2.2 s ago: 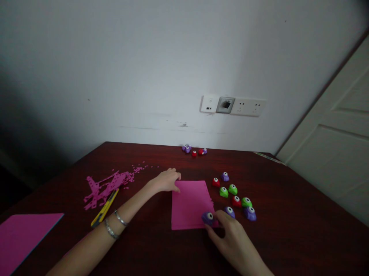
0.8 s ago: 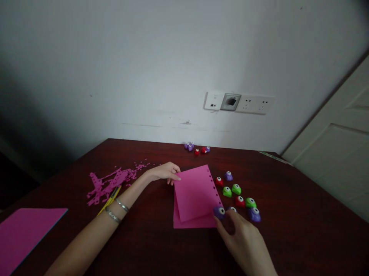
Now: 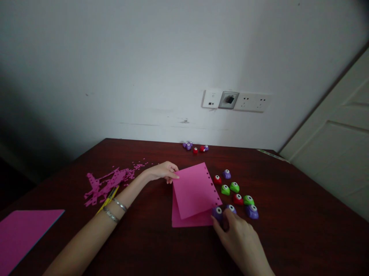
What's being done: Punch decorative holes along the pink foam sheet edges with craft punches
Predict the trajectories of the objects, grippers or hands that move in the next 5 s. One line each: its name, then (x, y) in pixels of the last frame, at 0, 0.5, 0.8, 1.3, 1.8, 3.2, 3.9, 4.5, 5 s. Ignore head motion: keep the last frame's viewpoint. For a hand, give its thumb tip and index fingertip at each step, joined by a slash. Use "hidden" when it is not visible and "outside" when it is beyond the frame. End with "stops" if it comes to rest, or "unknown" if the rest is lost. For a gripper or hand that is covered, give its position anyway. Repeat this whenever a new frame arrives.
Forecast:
pink sheet with punched edge: (195, 189) (196, 189) (195, 189) (195, 191) (195, 198) hidden (193, 201) stops
purple craft punch: (217, 212) (217, 212) (217, 212) (217, 213) (212, 217) (209, 219) (209, 219) (210, 224) (210, 224)
right hand: (218, 218)/(223, 226) (217, 218)/(223, 226) (217, 217)/(223, 226) (216, 218)/(222, 226) (213, 222)/(215, 225) (213, 226)/(214, 228) (213, 229)/(217, 230) (212, 211)/(224, 227) (207, 215)/(222, 231)

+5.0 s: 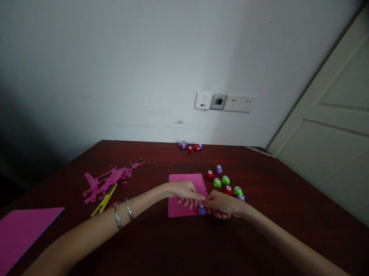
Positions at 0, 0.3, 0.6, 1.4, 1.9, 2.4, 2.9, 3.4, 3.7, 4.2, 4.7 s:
purple craft punch: (202, 209) (202, 208) (202, 207) (202, 208) (202, 209) (202, 207) (202, 213) (234, 174) (234, 172) (231, 174) (231, 174)
left hand: (208, 200)/(195, 208) (209, 205)/(196, 211) (209, 204)/(195, 209) (209, 207)/(195, 207) (199, 198)/(197, 191) stops
right hand: (199, 201)/(211, 214) (199, 202)/(210, 214) (197, 200)/(209, 211) (200, 210)/(203, 214) (202, 203)/(204, 210) (197, 207)/(206, 213) (199, 214)/(205, 222) (230, 173)/(239, 182) (232, 169)/(238, 177) (227, 173)/(237, 179) (243, 175)/(247, 188)

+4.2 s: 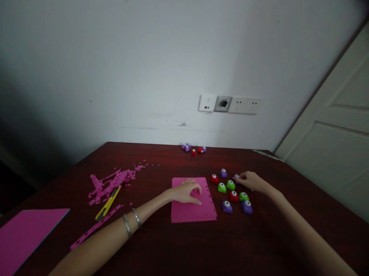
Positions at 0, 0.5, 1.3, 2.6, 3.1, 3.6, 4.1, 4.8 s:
red craft punch: (193, 152) (193, 152) (193, 152) (195, 155) (196, 180) (197, 184) (205, 210) (204, 211)
left hand: (202, 206)/(201, 196) (203, 204)/(201, 197) (191, 151)/(189, 151) (198, 159)/(197, 157) (196, 185)/(200, 179) (196, 191)/(201, 185) (203, 221)/(212, 211) (200, 215)/(212, 204)
right hand: (233, 178)/(243, 184) (249, 181)/(254, 194) (248, 186)/(249, 191) (249, 186)/(250, 192) (249, 187)/(251, 193) (253, 180)/(252, 187) (213, 225)/(205, 215) (206, 221)/(205, 218)

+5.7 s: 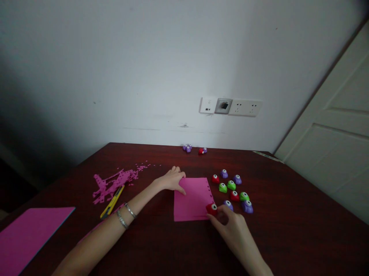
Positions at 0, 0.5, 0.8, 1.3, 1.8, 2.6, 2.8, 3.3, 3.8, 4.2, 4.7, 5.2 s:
pink sheet with punched edge: (193, 198) (193, 198) (193, 198) (193, 195) (194, 195) (194, 190) (194, 187) (195, 187) (195, 188) (196, 194) stops
left hand: (188, 195)/(185, 180) (187, 197)/(185, 180) (188, 197)/(187, 180) (188, 196)/(187, 178) (187, 192)/(188, 177) (184, 176)/(184, 176) (184, 175)/(184, 174) (186, 175)/(186, 175) (186, 176)/(186, 176) (187, 179)/(187, 179) (194, 201)/(199, 182) (196, 214)/(200, 191)
right hand: (211, 214)/(214, 217) (212, 216)/(215, 218) (212, 216)/(214, 218) (210, 216)/(212, 218) (210, 216)/(211, 217) (212, 214)/(217, 220) (212, 215)/(217, 221) (210, 214)/(217, 222) (211, 214)/(216, 221) (208, 214)/(212, 216) (204, 217)/(210, 217) (209, 219)/(214, 219)

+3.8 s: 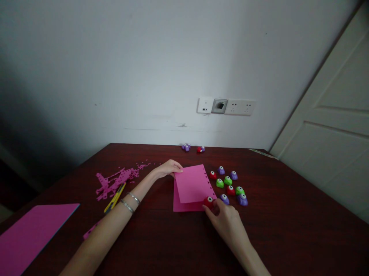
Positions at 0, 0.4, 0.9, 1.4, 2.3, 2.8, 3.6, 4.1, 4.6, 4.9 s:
red craft punch: (208, 202) (205, 202) (203, 203) (202, 204) (201, 204) (200, 205) (201, 209) stops
left hand: (184, 172)/(185, 172) (185, 174)/(185, 175) (192, 194)/(197, 178) (194, 205)/(197, 185) (194, 206)/(197, 186) (197, 185)/(195, 188) (205, 204)/(196, 208) (206, 205)/(196, 212) (207, 204)/(195, 211) (206, 204)/(195, 209)
right hand: (207, 205)/(212, 211) (205, 206)/(209, 207) (201, 209)/(207, 209) (206, 210)/(210, 210) (204, 211)/(207, 210) (199, 195)/(211, 208) (197, 201)/(212, 211) (200, 203)/(212, 209) stops

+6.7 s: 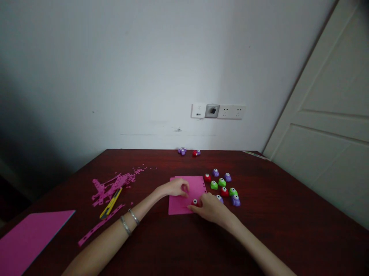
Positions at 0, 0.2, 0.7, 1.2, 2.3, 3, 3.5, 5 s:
pink sheet with punched edge: (189, 191) (189, 191) (189, 191) (190, 186) (192, 178) (192, 177) (194, 178) (193, 170)
red craft punch: (196, 204) (195, 204) (196, 203) (196, 195) (198, 194) (198, 193) (199, 191) (202, 187)
left hand: (188, 197)/(189, 193) (187, 197)/(188, 193) (186, 191)/(187, 190) (175, 174)/(172, 175) (181, 176)/(179, 178) (182, 175)/(178, 177) (184, 176)/(183, 175) (186, 175)/(186, 174)
right hand: (191, 206)/(202, 213) (193, 206)/(199, 211) (193, 204)/(200, 210) (194, 196)/(200, 204) (196, 195)/(202, 200) (197, 195)/(202, 199) (198, 193)/(203, 197) (201, 189)/(206, 193)

